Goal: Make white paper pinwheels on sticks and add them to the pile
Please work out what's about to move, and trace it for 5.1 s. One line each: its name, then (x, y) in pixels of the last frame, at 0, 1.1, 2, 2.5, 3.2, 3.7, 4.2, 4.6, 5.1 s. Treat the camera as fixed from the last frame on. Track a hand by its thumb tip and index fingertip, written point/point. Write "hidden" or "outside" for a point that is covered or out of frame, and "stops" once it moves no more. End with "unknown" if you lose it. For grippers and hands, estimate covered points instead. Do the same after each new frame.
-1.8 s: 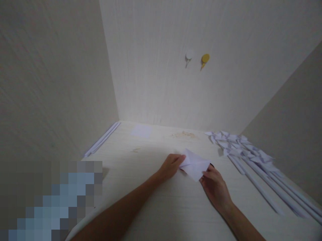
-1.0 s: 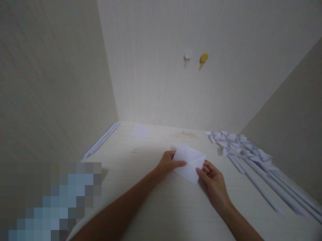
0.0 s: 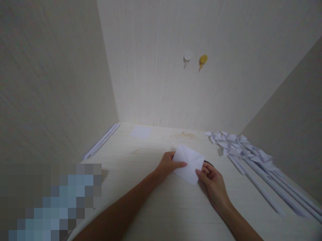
creased white paper square: (188, 164) (189, 165) (191, 169) (191, 168) (194, 164) (175, 146) (179, 146) (189, 152) (184, 148)
black-handled scissors: (206, 162) (206, 162) (206, 162) (206, 162) (202, 164) (200, 165) (203, 161) (214, 166) (213, 166)
left hand: (188, 165)/(186, 161) (187, 166)/(185, 161) (190, 169)/(187, 164) (189, 166)/(188, 157) (189, 161)/(190, 161) (173, 147)/(173, 147) (178, 150)/(177, 153) (189, 160)/(188, 162) (188, 159)/(185, 164)
right hand: (196, 169)/(197, 164) (194, 173)/(197, 174) (197, 171)/(196, 168) (203, 165)/(201, 166) (206, 163)/(208, 171) (206, 163)/(207, 162) (207, 164)/(210, 167) (196, 169)/(200, 171) (197, 170)/(199, 174)

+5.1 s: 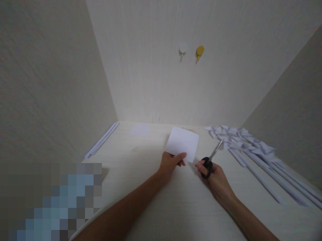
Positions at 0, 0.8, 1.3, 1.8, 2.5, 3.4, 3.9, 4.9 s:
creased white paper square: (183, 143) (177, 129) (181, 132) stops
black-handled scissors: (210, 159) (198, 167) stops
left hand: (187, 154)/(184, 159) (182, 139)/(182, 137) (186, 142)/(185, 141) stops
right hand: (196, 165)/(198, 168) (196, 174)/(196, 184) (194, 177)/(197, 187) (193, 176)/(198, 187) (193, 177)/(198, 186) (192, 178)/(198, 186) (192, 178)/(196, 185) (193, 177)/(194, 183)

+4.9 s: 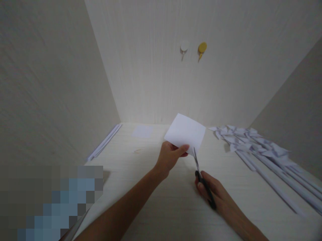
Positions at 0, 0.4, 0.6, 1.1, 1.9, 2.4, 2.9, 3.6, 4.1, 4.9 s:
creased white paper square: (186, 134) (186, 134) (186, 134) (186, 134) (187, 134) (187, 134) (187, 134) (187, 135) (191, 140) (190, 141)
left hand: (190, 145)/(189, 145) (191, 146)/(190, 146) (191, 146)/(190, 146) (192, 146)/(190, 146) (192, 147)/(190, 147) (192, 147)/(190, 147) (191, 147)/(190, 147) (191, 147)/(190, 145) (196, 153)/(195, 151) (195, 153)/(194, 151)
right hand: (197, 183)/(198, 189) (196, 182)/(200, 190) (196, 183)/(199, 189) (196, 183)/(199, 189) (195, 183)/(202, 191) (194, 183)/(201, 192) (194, 183)/(202, 192) (194, 184)/(203, 193) (196, 183)/(203, 191) (196, 181)/(205, 192)

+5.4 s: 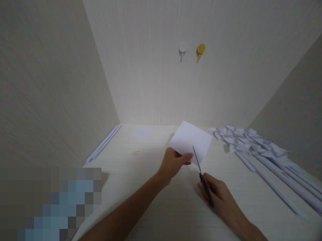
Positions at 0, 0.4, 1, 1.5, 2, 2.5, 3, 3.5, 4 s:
creased white paper square: (191, 143) (190, 143) (190, 142) (171, 138) (175, 129) (179, 130) (184, 134) (185, 135) (187, 136)
left hand: (194, 155)/(194, 153) (194, 154)/(193, 152) (182, 145)/(183, 141) (169, 141)/(167, 143) (178, 140)/(177, 140) (184, 141)/(181, 136) (187, 145)/(185, 141) (189, 147)/(187, 142) (189, 148)/(187, 143)
right hand: (197, 183)/(207, 194) (197, 182)/(207, 194) (197, 183)/(207, 192) (195, 187)/(210, 194) (198, 181)/(204, 189) (197, 182)/(203, 190) (196, 184)/(201, 191) stops

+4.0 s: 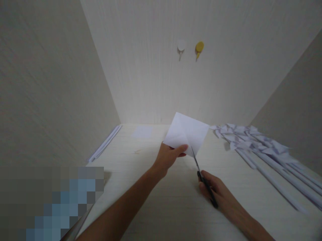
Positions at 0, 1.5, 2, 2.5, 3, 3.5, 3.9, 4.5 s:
creased white paper square: (186, 134) (186, 134) (187, 135) (193, 139) (192, 139) (191, 140) (191, 141) (176, 154)
black-handled scissors: (201, 174) (201, 174) (201, 174) (203, 172) (203, 172) (203, 172) (202, 171) (195, 181)
left hand: (189, 146)/(186, 141) (188, 146)/(186, 142) (190, 147)/(188, 143) (194, 152)/(193, 148) (195, 153)/(193, 148) (193, 152)/(191, 148) (193, 152)/(191, 148) (173, 146)/(174, 146)
right hand: (196, 183)/(200, 188) (196, 183)/(208, 193) (196, 182)/(207, 192) (197, 182)/(207, 190) (197, 181)/(207, 190) (198, 180)/(208, 189) (198, 180)/(209, 189) (194, 193)/(207, 201)

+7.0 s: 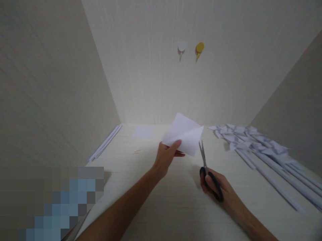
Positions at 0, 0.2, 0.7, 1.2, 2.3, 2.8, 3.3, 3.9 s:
creased white paper square: (184, 135) (179, 130) (183, 133) stops
black-handled scissors: (206, 168) (201, 172) stops
right hand: (204, 175)/(206, 188) (199, 181)/(205, 195) (200, 182)/(206, 194) (199, 183)/(205, 194) (198, 182)/(204, 192) (198, 184)/(203, 192) (198, 185)/(203, 193) (196, 183)/(201, 191)

